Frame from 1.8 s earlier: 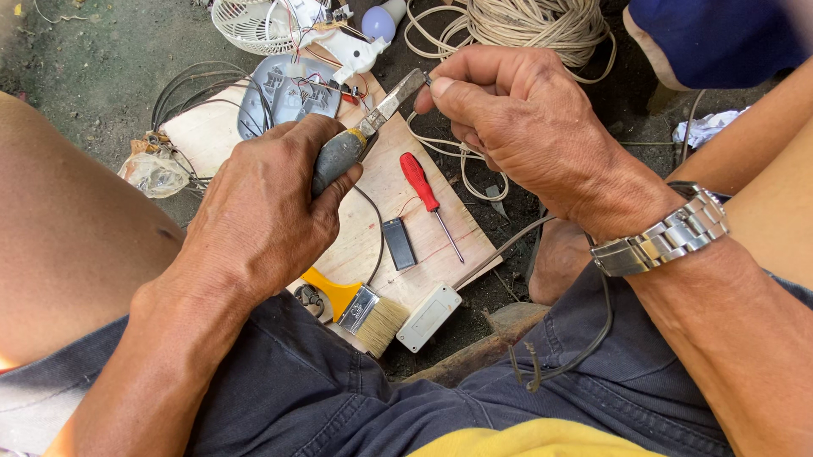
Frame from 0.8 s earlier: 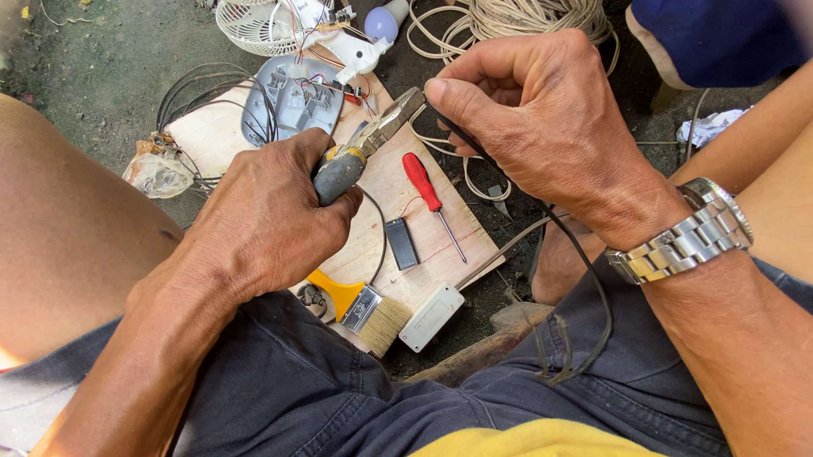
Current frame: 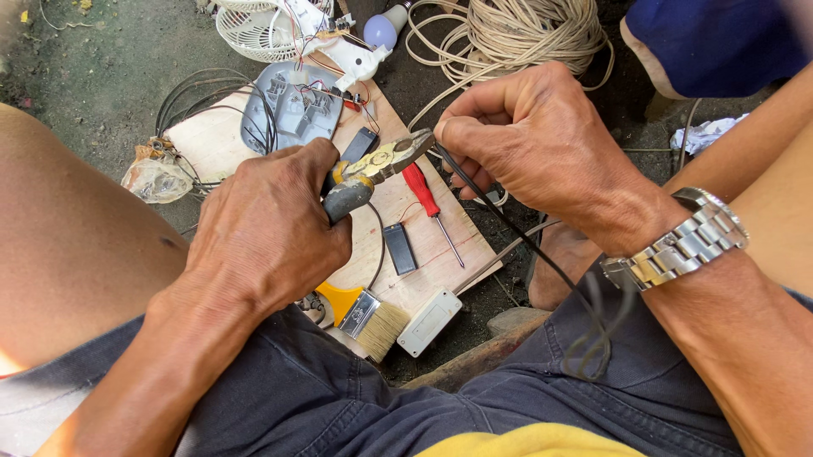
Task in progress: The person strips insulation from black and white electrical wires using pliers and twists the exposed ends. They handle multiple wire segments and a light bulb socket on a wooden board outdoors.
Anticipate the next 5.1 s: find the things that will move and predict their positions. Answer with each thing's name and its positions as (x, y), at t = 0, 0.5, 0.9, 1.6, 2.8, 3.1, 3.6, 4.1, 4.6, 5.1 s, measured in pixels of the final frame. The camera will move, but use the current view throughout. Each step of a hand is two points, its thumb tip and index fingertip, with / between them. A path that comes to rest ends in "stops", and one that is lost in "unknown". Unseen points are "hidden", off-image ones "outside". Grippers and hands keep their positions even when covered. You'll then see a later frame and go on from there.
pliers with grey and yellow handles: (351, 182) (353, 163) (351, 163) (361, 169) (366, 174) (376, 179) (365, 175) (342, 147) (335, 143) (338, 137)
short black two-core wire: (533, 246) (570, 259) (540, 253) (519, 264) (492, 258) (491, 251) (492, 238) (464, 207) (486, 174) (481, 181)
left hand: (337, 209)/(326, 188) (348, 190)/(331, 163) (333, 194)/(325, 162) (333, 199)/(329, 146) (345, 216)/(346, 171) (361, 217)/(353, 172) (349, 208)/(343, 176) (339, 186)/(328, 178) (353, 169)/(343, 175) (372, 142)/(368, 167)
right hand: (441, 126)/(435, 139) (454, 91)/(443, 115) (445, 96)/(438, 116) (444, 126)/(438, 140) (475, 122)/(481, 119) (488, 125)/(493, 118) (482, 121)/(489, 119) (491, 6)/(414, 79) (469, 25)/(464, 38) (472, 34)/(460, 33)

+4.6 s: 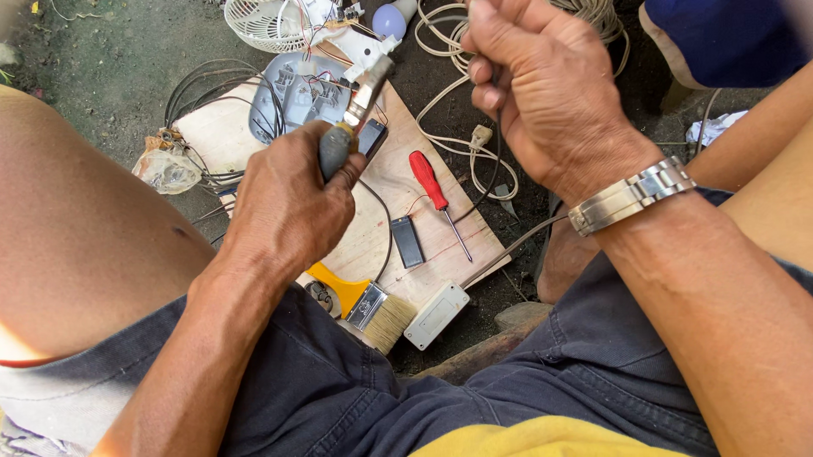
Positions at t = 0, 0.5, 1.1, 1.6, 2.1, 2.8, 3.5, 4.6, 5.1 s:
pliers with grey and yellow handles: (343, 133) (346, 127) (340, 79) (328, 78) (329, 77) (316, 81) (394, 135) stops
short black two-core wire: (495, 165) (490, 172) (476, 217) (475, 218) (480, 224) (490, 206) (505, 208) (508, 214) (511, 213)
left hand: (361, 159)/(350, 166) (381, 132)/(376, 158) (386, 82)/(389, 104) (378, 92)/(383, 95) (377, 95)/(384, 98) (357, 71)/(369, 99) (427, 150)/(405, 182) (427, 152)/(400, 179) (426, 141)/(393, 180)
right hand: (481, 12)/(475, 26) (483, 22)/(471, 20) (419, 87)/(407, 88) (428, 77)/(427, 93) (434, 92)/(423, 105) (436, 73)/(414, 97) (445, 68)/(431, 90) (430, 94)/(426, 122) (428, 93)/(422, 120)

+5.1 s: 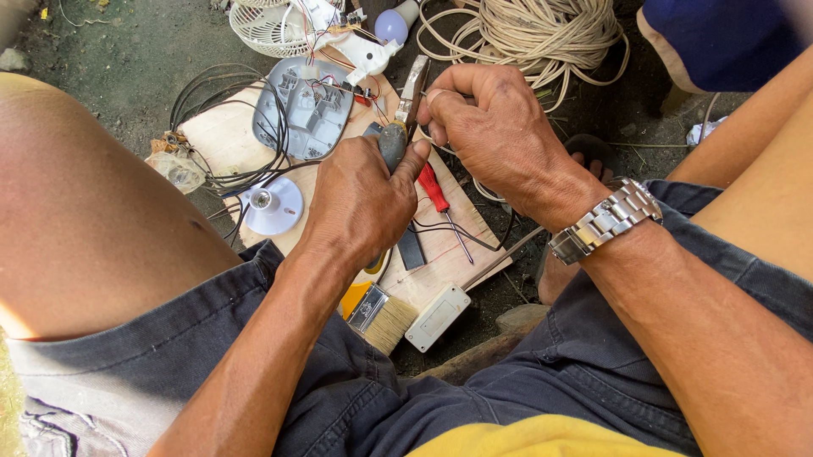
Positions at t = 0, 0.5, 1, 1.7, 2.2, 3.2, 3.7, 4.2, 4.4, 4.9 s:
pliers with grey and yellow handles: (396, 136) (398, 132) (403, 127) (407, 137) (409, 137) (340, 88) (337, 75) (348, 74) (360, 80) (381, 106)
short black two-core wire: (512, 218) (479, 214) (476, 204) (490, 206) (474, 208) (448, 162) (449, 165) (434, 164) (449, 171) (474, 168)
left hand: (427, 145)/(394, 184) (430, 138)/(403, 158) (426, 141)/(398, 158) (443, 148)/(431, 177) (446, 145)/(429, 177) (394, 87)/(383, 104) (412, 81)/(384, 107) (407, 100)/(390, 97) (423, 107)/(403, 84) (431, 141)/(418, 121)
right hand: (430, 98)/(424, 125) (426, 89)/(429, 114) (436, 84)/(439, 101) (409, 101)/(447, 126) (405, 96)/(457, 120) (436, 60)/(394, 58) (432, 88)/(410, 67) (434, 77)/(410, 71) (435, 83)/(418, 96) (459, 85)/(443, 100)

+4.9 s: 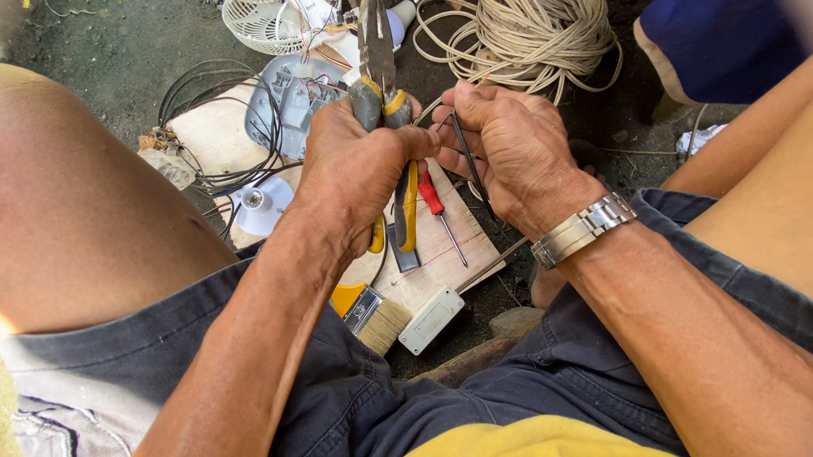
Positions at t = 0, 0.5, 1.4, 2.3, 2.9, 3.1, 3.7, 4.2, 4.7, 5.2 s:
pliers with grey and yellow handles: (381, 104) (325, 83) (360, 80) (425, 134) (412, 128) (414, 128) (407, 134) (413, 121) (418, 116) (421, 113)
short black two-core wire: (473, 168) (463, 194) (489, 197) (506, 203) (524, 205) (524, 204) (542, 152) (489, 184) (493, 205) (516, 195)
left hand: (430, 140)/(417, 120) (385, 104)/(374, 94) (399, 111)/(389, 126) (436, 171)/(431, 198) (424, 167)/(406, 186) (428, 166)/(411, 188) (412, 166)/(390, 187) (419, 154)/(406, 141) (424, 149)/(413, 130) (427, 150)/(417, 127)
right hand: (458, 85)/(442, 100) (410, 102)/(423, 120) (453, 87)/(455, 90) (467, 69)/(470, 75) (445, 88)/(448, 102) (446, 88)/(451, 102) (443, 103)/(444, 111) (452, 86)/(456, 96) (463, 71)/(470, 85) (472, 65)/(464, 83)

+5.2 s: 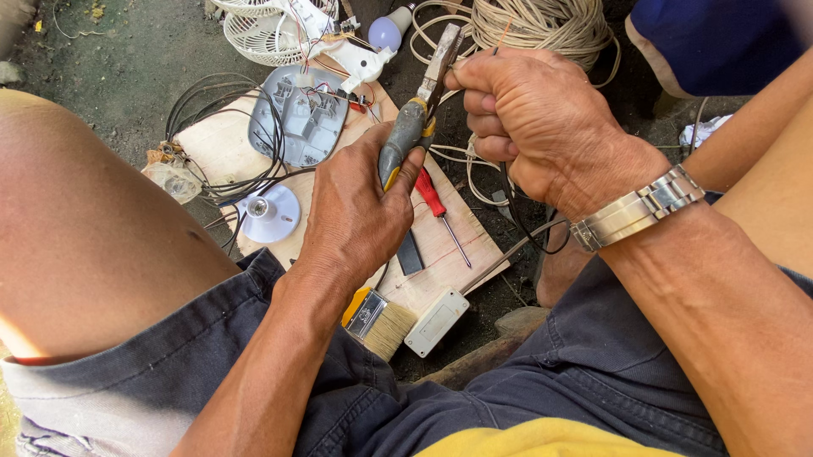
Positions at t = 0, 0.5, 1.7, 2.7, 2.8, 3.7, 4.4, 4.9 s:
pliers with grey and yellow handles: (413, 119) (412, 117) (404, 144) (411, 153) (417, 146) (385, 140) (384, 143) (389, 149)
short black two-core wire: (511, 197) (504, 202) (470, 76) (471, 82) (484, 68) (471, 98) (465, 107) (457, 89)
left hand: (420, 155)/(409, 133) (414, 157)/(397, 157) (425, 173)/(446, 195) (425, 175)/(427, 200) (432, 174)/(431, 190) (406, 174)/(400, 208) (400, 184)/(391, 214) (412, 174)/(391, 220)
right hand: (461, 70)/(454, 88) (458, 68)/(459, 84) (397, 101)/(443, 120) (407, 106)/(461, 132) (403, 85)/(471, 115) (400, 95)/(456, 128) (400, 106)/(432, 137) (403, 107)/(406, 118)

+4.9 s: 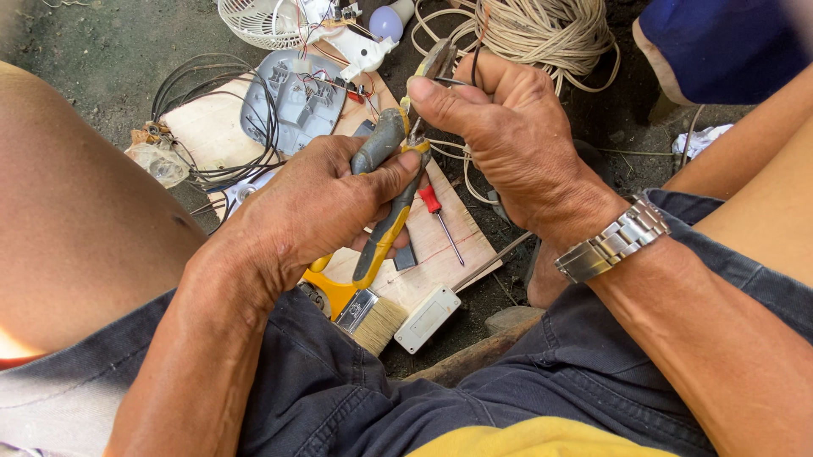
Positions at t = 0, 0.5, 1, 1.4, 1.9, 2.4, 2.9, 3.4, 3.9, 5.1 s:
pliers with grey and yellow handles: (400, 136) (406, 137) (409, 145) (371, 120) (404, 124) (400, 125) (407, 126) (411, 144) (381, 122) (391, 131)
short black two-core wire: (475, 76) (488, 196) (473, 221) (472, 196) (482, 200) (484, 204) (485, 202) (481, 217) (464, 209) (467, 205)
left hand: (423, 161)/(398, 208) (411, 169)/(412, 196) (425, 166)/(416, 203) (396, 142)/(400, 164) (426, 161)/(413, 190) (423, 165)/(402, 189) (432, 150)/(423, 185) (424, 172)/(411, 199) (408, 141)/(408, 162) (412, 164)/(407, 180)
right hand: (419, 91)/(420, 103) (418, 96)/(424, 90) (421, 114)/(450, 130) (428, 67)/(466, 85) (416, 84)/(454, 104) (412, 85)/(440, 114) (419, 89)/(424, 97) (410, 106)/(425, 118) (421, 90)/(461, 99) (444, 72)/(457, 85)

